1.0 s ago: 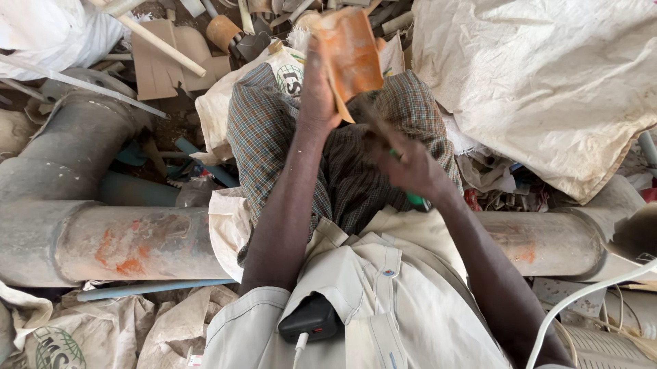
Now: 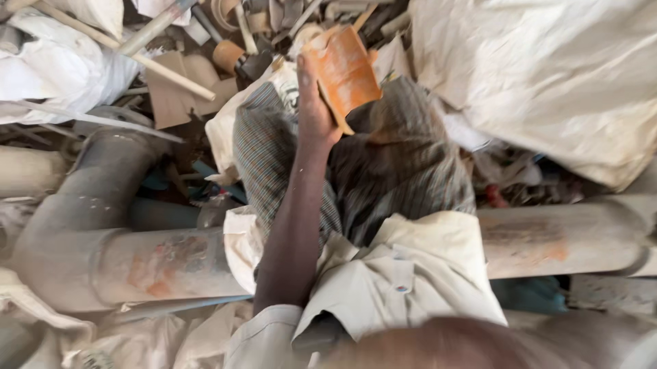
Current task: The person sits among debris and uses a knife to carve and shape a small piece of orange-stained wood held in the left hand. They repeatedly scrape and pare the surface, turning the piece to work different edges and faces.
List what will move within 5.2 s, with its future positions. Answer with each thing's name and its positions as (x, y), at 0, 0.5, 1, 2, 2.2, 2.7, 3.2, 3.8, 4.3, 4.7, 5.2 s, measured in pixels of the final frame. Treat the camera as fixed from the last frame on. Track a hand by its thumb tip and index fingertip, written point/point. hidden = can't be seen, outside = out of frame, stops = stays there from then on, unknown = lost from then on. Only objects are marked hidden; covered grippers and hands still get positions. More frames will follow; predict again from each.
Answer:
curved orange-stained piece: (344, 70) (393, 84) (334, 84) (332, 81) (341, 80) (344, 79) (344, 71) (353, 70) (353, 69) (344, 70) (346, 69)
knife with green handle: hidden hidden hidden (394, 140) (408, 129) (405, 117) (375, 138) (394, 95) (391, 113) (401, 114) (388, 126)
left hand: (298, 67)/(333, 41) (348, 73)/(370, 58) (289, 79)/(300, 57) (281, 79)/(315, 50) (289, 81)/(322, 53) (301, 85)/(310, 63) (304, 81)/(315, 61) (305, 78)/(311, 57) (302, 80)/(311, 61) (296, 82)/(303, 61) (314, 76)/(310, 62)
right hand: (391, 194)/(373, 160) (380, 144)/(387, 114) (380, 138)/(384, 110) (393, 175)/(381, 149) (410, 149)/(412, 121) (416, 137)/(408, 130) (390, 143)/(381, 131) (403, 111)/(401, 93) (397, 118)/(389, 102) (408, 129)/(403, 118) (402, 142)/(394, 127)

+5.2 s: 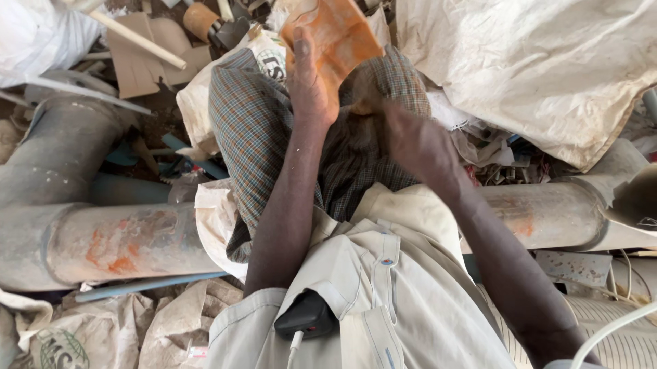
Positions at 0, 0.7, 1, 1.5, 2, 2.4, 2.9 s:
curved orange-stained piece: (337, 39) (337, 42) (337, 38) (337, 41) (336, 40) (346, 41) (360, 27)
knife with green handle: (380, 105) (383, 105) (376, 122) (375, 121) (390, 110) (394, 104) (389, 109)
left hand: (302, 44)/(298, 29) (296, 49)/(299, 26) (296, 48)/(296, 22) (295, 45)/(297, 20) (297, 44)/(300, 25) (306, 38)/(315, 20) (313, 33)/(318, 12)
right hand: (393, 122)/(386, 106) (394, 125)/(392, 118) (391, 129)/(394, 124) (391, 132)/(396, 136) (408, 122)/(403, 111) (409, 122)/(405, 110) (399, 132)/(395, 117)

